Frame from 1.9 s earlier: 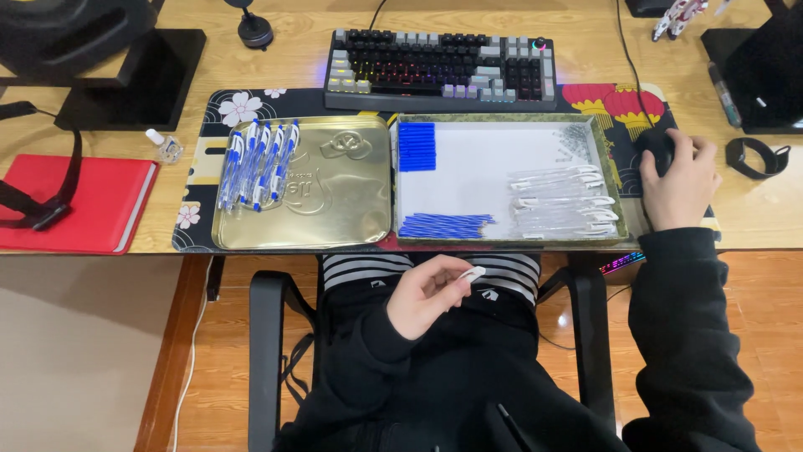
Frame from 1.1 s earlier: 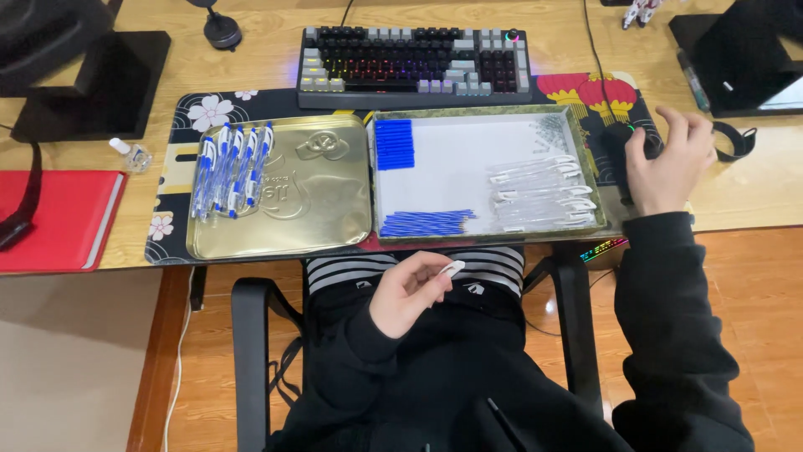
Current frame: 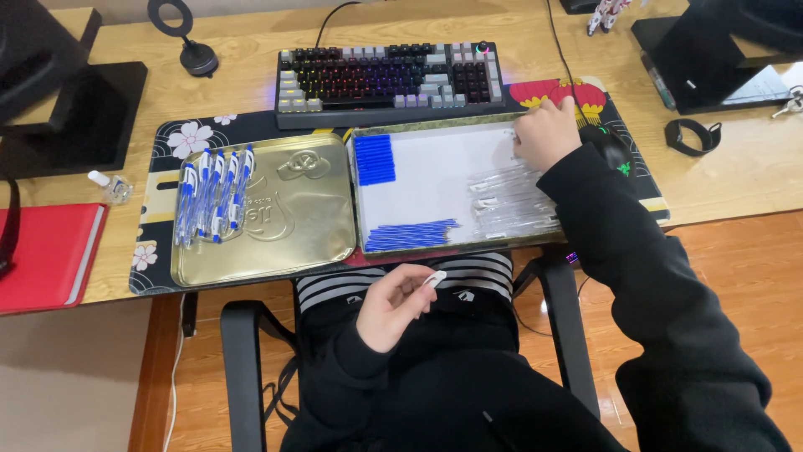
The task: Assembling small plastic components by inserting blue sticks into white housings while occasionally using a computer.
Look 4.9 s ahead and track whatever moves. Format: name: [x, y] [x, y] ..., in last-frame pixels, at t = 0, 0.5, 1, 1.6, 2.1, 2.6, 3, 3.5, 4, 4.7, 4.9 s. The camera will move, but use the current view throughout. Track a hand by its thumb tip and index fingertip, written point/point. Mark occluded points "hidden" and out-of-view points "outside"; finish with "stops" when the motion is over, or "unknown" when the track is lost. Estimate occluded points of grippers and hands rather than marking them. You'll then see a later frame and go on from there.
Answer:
white and clear pen housing: [432, 280] [433, 279] [433, 277] [433, 277] [434, 279] [432, 277] [421, 270] [415, 283] stops
small metal spring: hidden hidden hidden hidden hidden hidden [466, 179] [430, 273] [427, 274] hidden hidden
left hand: [429, 289]/[436, 276] [430, 289]/[437, 276] [431, 286]/[436, 273] [432, 287]/[438, 274] [432, 288]/[437, 275] [431, 287]/[436, 274] [424, 277]/[427, 253] [428, 279]/[430, 266] [430, 277]/[428, 264] [419, 275]/[424, 265] [421, 276]/[426, 265]
right hand: [520, 142]/[527, 138] [523, 143]/[521, 139] [516, 134]/[528, 142] [519, 124]/[522, 141] [513, 151]/[519, 158] [514, 151]/[516, 149] [476, 183]/[465, 177] [442, 273]/[436, 274] [431, 277]/[423, 267] [403, 231]/[404, 230] [403, 226]/[401, 229]

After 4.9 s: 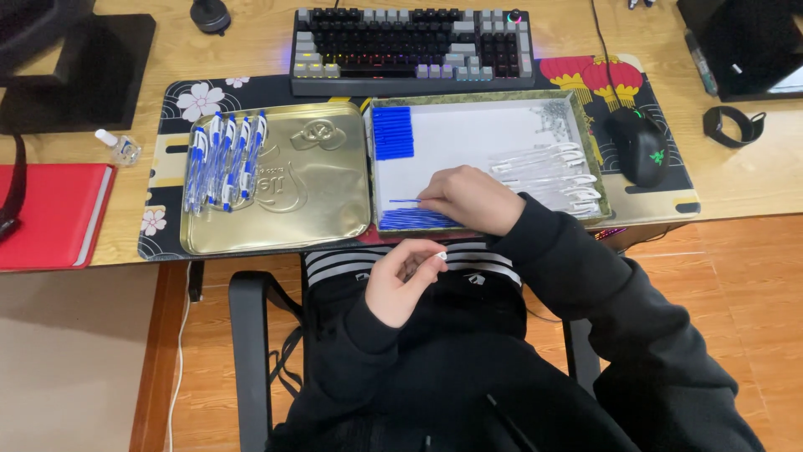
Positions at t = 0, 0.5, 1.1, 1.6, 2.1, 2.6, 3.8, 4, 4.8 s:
white and clear pen housing: [435, 259] [412, 256] [408, 257] [411, 253] [410, 257] [410, 259] [407, 246] [415, 252] [420, 255]
thin blue ink refill: [435, 206] [459, 185] [447, 231] [428, 238] hidden hidden hidden hidden hidden
thin blue ink refill: [409, 201] [437, 198] stops
left hand: [440, 258]/[446, 248] [427, 248]/[434, 238] [430, 251]/[423, 240] [430, 249]/[413, 229] [435, 251]/[424, 240] [432, 253]/[422, 241] [416, 241]/[419, 227] [428, 248]/[429, 236] [432, 251]/[433, 242]
right hand: [422, 205]/[420, 208] [460, 195]/[465, 131] [472, 213]/[476, 195] [438, 236]/[425, 206] [411, 164]/[412, 164] [412, 161]/[408, 162] [443, 234]/[435, 239] [442, 241]/[434, 241] [445, 232]/[435, 243]

